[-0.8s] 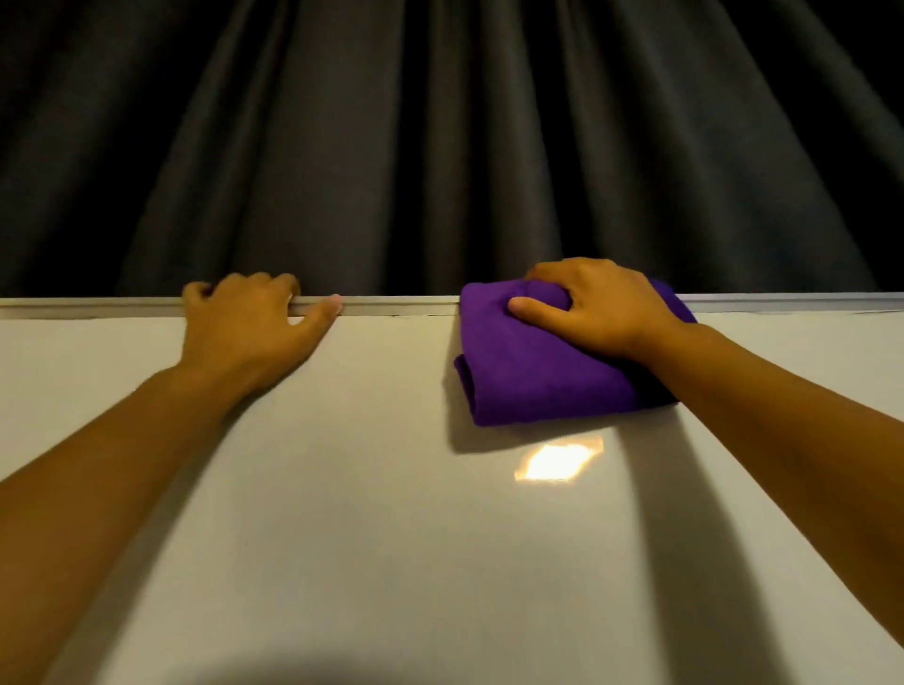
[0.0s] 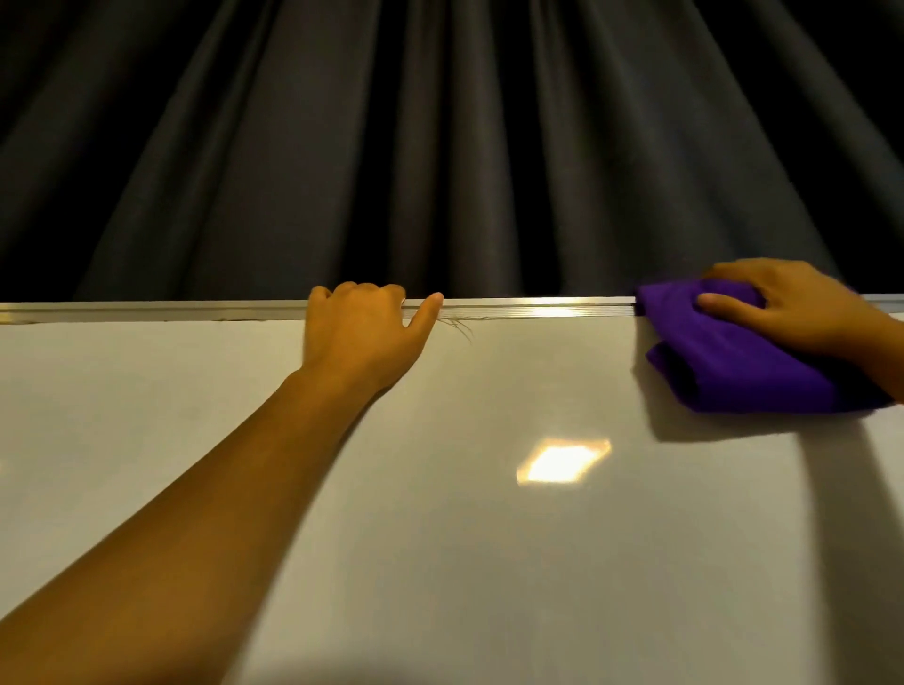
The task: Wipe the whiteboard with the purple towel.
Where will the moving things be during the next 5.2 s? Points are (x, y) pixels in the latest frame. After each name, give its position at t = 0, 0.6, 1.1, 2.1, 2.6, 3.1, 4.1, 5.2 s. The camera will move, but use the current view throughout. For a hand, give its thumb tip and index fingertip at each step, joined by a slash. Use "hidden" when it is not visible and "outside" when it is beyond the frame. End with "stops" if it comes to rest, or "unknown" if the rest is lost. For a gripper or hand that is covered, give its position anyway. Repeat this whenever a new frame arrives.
purple towel: (749, 353) (723, 360) (882, 353) outside outside outside outside outside
left hand: (436, 294)/(402, 305) (615, 287)/(579, 315) (632, 286)/(601, 323) (852, 329)/(770, 297) outside/(867, 337) outside outside outside
right hand: (686, 292)/(686, 281) (690, 296)/(675, 293) (834, 292)/(811, 288) outside outside outside outside outside

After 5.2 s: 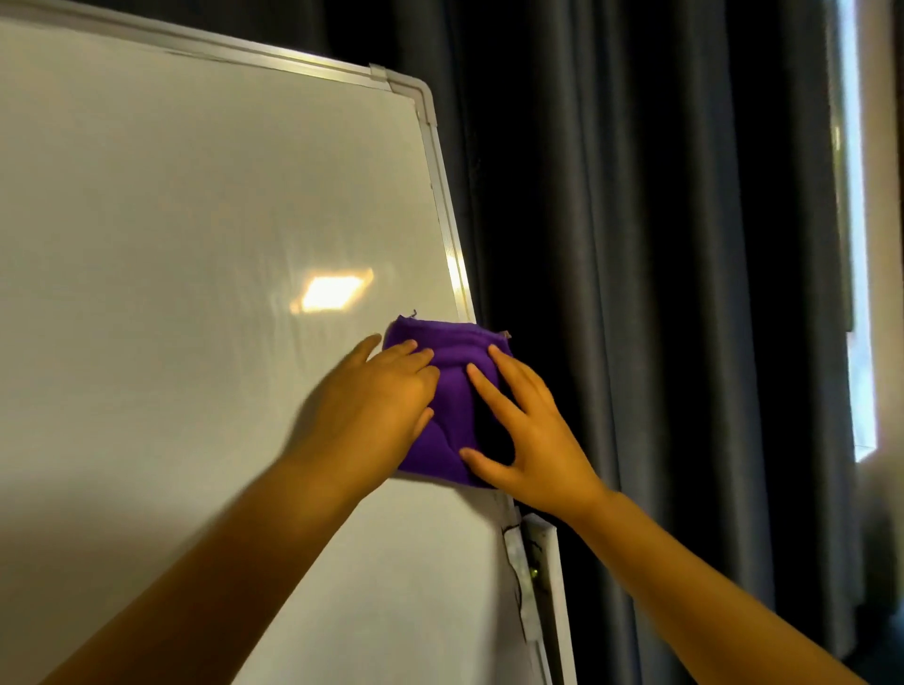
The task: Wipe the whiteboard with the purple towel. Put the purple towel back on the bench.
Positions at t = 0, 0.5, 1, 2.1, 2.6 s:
purple towel: (449, 403) (573, 510) outside outside outside
left hand: (437, 394)/(438, 358) (528, 461)/(536, 440) outside outside outside
right hand: (457, 453)/(471, 366) (604, 481)/(573, 454) outside outside outside

